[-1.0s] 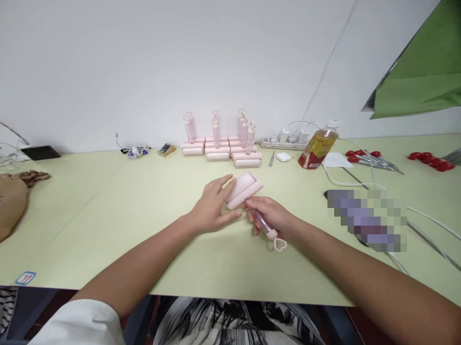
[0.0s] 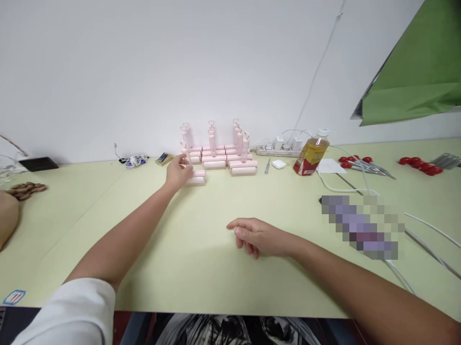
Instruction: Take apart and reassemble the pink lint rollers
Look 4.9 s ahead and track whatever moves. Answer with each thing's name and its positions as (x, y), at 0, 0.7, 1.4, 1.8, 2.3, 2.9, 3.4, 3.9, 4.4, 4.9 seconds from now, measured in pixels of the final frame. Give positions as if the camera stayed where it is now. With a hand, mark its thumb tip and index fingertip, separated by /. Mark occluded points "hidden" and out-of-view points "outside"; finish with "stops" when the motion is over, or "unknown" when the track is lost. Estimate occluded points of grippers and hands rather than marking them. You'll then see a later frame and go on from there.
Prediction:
pink lint roller: (192, 172) (187, 161) stops
pink lint roller frame: (214, 159) (214, 159) (216, 159) (229, 200) (229, 201) (195, 185) (221, 203) (222, 199) (244, 238) (251, 208)
translucent pink roller cover: (215, 165) (215, 165) (217, 166) (238, 209) (239, 205) (246, 193) (231, 193) (217, 192) (203, 191) (206, 187)
white adhesive roll: hidden hidden hidden hidden hidden (206, 184) (230, 208) (229, 205) (245, 252) (242, 213)
clear handle tube: (213, 146) (213, 146) (209, 144) (206, 188) (202, 199) (173, 186) (196, 192) (196, 187) (247, 208) (267, 192)
pink heart-shaped handle cap: (212, 130) (212, 130) (206, 135) (190, 177) (178, 196) (151, 187) (174, 184) (175, 178) (250, 188) (286, 180)
left hand: (190, 166)/(188, 158) (185, 148)/(176, 141) (215, 151)/(211, 155) (219, 185)/(219, 194) (229, 201)/(233, 201) (197, 179)/(197, 183) (222, 198)/(223, 200) (221, 194)/(220, 200) (239, 222)/(236, 214) (211, 192)/(209, 180)
right hand: (233, 230)/(227, 232) (233, 236)/(227, 233) (233, 236)/(226, 231) (232, 218)/(230, 212) (236, 213)/(236, 202) (252, 201)/(252, 188) (224, 201)/(219, 193) (225, 193)/(223, 177) (242, 221)/(247, 222) (256, 193)/(258, 198)

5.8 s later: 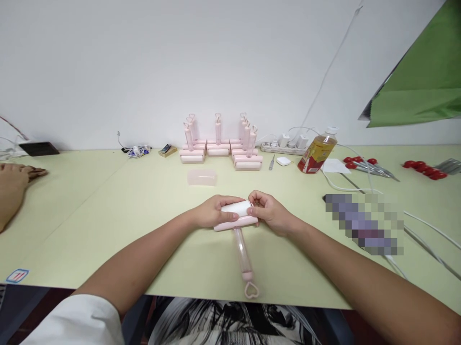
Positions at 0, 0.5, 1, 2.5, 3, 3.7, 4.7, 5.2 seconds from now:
white adhesive roll: (236, 210) (238, 206) (236, 201) (235, 194) (236, 195) (232, 191) (263, 184) (266, 182)
round pink end cap: hidden hidden hidden hidden hidden (250, 200) (213, 192) (213, 192)
clear handle tube: (242, 251) (247, 248) (248, 242) (246, 252) stops
pink heart-shaped handle cap: (250, 287) (256, 282) (257, 274) (256, 286) stops
left hand: (241, 218)/(251, 206) (242, 214)/(250, 200) (243, 205)/(248, 196) (231, 194)/(218, 183) (233, 195)/(219, 186) (228, 186)/(211, 181) (236, 192)/(229, 199) (239, 200)/(237, 206)
right hand: (244, 211)/(251, 206) (247, 205)/(254, 200) (247, 201)/(254, 197) (251, 196)/(246, 194) (252, 198)/(246, 196) (253, 201)/(247, 195) (270, 191)/(262, 180) (274, 191)/(266, 180)

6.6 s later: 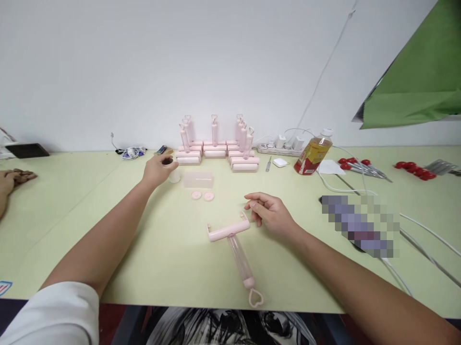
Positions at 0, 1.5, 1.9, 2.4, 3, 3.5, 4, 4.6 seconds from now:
pink lint roller frame: (229, 231) (230, 227) (231, 209) (237, 203) (226, 230) (191, 181) (209, 185) (208, 191)
translucent pink roller cover: (199, 180) (218, 180) (208, 181) stops
clear handle tube: (240, 258) (243, 251) (248, 224) (249, 211) (244, 224) (253, 195) (235, 221) (232, 223)
pink heart-shaped handle cap: (254, 294) (255, 284) (271, 240) hidden hidden hidden hidden hidden
left hand: (177, 164)/(173, 158) (222, 188)/(218, 185) (234, 213)/(221, 221) (236, 195)/(239, 207) (233, 223)/(239, 220) (197, 184)/(194, 184) (206, 181)/(206, 183) (204, 186)/(205, 182)
right hand: (248, 203)/(244, 199) (243, 218)/(240, 218) (241, 218)/(244, 214) (247, 218)/(242, 210) (241, 229)/(237, 226) (255, 205)/(252, 196) (240, 229)/(234, 222) (240, 232)/(232, 225)

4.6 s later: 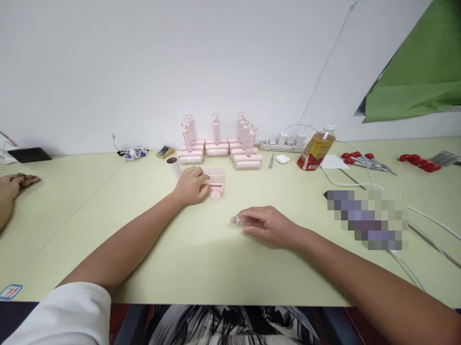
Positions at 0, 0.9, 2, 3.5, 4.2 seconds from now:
translucent pink roller cover: (215, 175) (213, 182) (206, 182) stops
clear handle tube: (238, 220) (239, 214) (220, 212) (236, 220) (212, 197)
pink heart-shaped handle cap: hidden hidden hidden (246, 220) (262, 196)
left hand: (208, 184)/(209, 181) (207, 182)/(212, 174) (204, 183)/(207, 176) (242, 225)/(236, 222) (228, 198)/(221, 202)
right hand: (246, 229)/(238, 222) (246, 225)/(239, 217) (226, 217)/(222, 212) (241, 213)/(253, 226) (257, 196)/(266, 215)

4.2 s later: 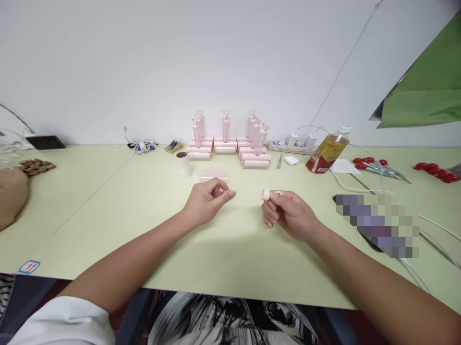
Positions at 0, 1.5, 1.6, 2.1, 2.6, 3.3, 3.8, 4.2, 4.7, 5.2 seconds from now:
clear handle tube: (220, 193) (235, 208) (234, 209) (186, 170) (185, 173) (179, 174) (182, 176) (185, 175) (188, 182) (190, 180)
pink heart-shaped handle cap: (270, 195) (244, 220) (243, 221) (199, 176) (195, 181) stops
left hand: (236, 195)/(227, 198) (241, 221)/(238, 219) (241, 222)/(237, 221) (193, 179)/(186, 181) (193, 182)/(189, 184) (190, 183)/(182, 183) (179, 178)/(185, 165) (186, 180)/(187, 176) (179, 178)/(181, 163) (188, 187)/(186, 184)
right hand: (266, 194)/(273, 213) (246, 224)/(255, 232) (245, 226)/(253, 233) (245, 227)/(241, 227) (245, 228)/(241, 227) (246, 228)/(241, 227) (246, 228)/(240, 225) (246, 228)/(240, 225) (245, 228)/(240, 225) (245, 218)/(242, 218)

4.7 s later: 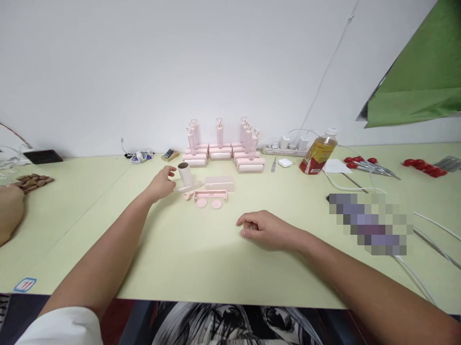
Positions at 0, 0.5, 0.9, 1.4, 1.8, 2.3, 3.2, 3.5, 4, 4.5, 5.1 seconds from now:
clear handle tube: (186, 189) (187, 188) (182, 180) stops
pink heart-shaped handle cap: (189, 196) (189, 196) (189, 196) (179, 218) (165, 221) (185, 199) (186, 194) (185, 194) (185, 195) hidden hidden
pink lint roller: (220, 149) (220, 149) (220, 149) (220, 149) (220, 149) (220, 149) (220, 149) (220, 149) (221, 148) (220, 144) (299, 160)
translucent pink roller cover: (220, 156) (220, 156) (220, 156) (220, 156) (220, 156) (220, 156) (220, 156) (220, 156) (219, 157) (216, 156) (252, 163)
left hand: (176, 186)/(178, 171) (185, 194)/(184, 191) (188, 187)/(183, 186) (188, 223)/(184, 215) (179, 216)/(171, 214) (190, 198)/(184, 194) (188, 199)/(190, 186) (193, 200)/(196, 193) (198, 211)/(203, 213) (200, 188)/(196, 180) (256, 161)/(258, 151)
right hand: (243, 232)/(238, 229) (243, 223)/(240, 223) (235, 193)/(232, 184) (234, 194)/(225, 184) (234, 195)/(225, 185) (229, 196)/(226, 188) (229, 197)/(225, 189) (231, 165)/(228, 155) (222, 154)/(219, 143) (227, 146)/(218, 133) (297, 159)/(301, 149)

